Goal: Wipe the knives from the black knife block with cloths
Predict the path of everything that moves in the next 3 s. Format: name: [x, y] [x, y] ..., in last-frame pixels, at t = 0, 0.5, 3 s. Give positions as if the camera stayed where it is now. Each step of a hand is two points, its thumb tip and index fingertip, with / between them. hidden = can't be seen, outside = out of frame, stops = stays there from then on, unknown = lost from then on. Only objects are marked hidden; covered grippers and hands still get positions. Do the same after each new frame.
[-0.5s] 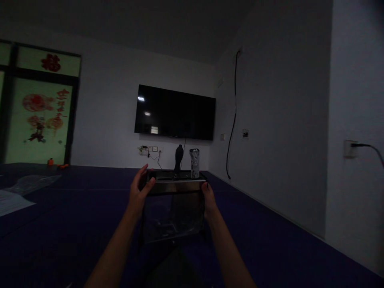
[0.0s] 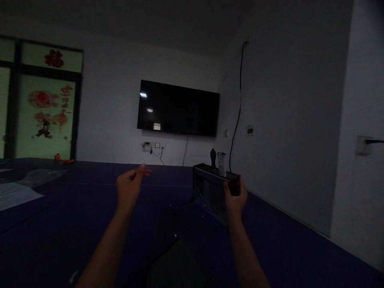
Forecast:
black knife block with knives: [216, 194] [229, 203] [227, 203]
dark gray-green cloth: [177, 267] [177, 267] [245, 249]
left hand: [146, 166]/[148, 173] [147, 170]/[144, 164] [147, 168]/[141, 176]
right hand: [225, 183]/[240, 177] [236, 192]/[257, 193] [241, 208]/[243, 210]

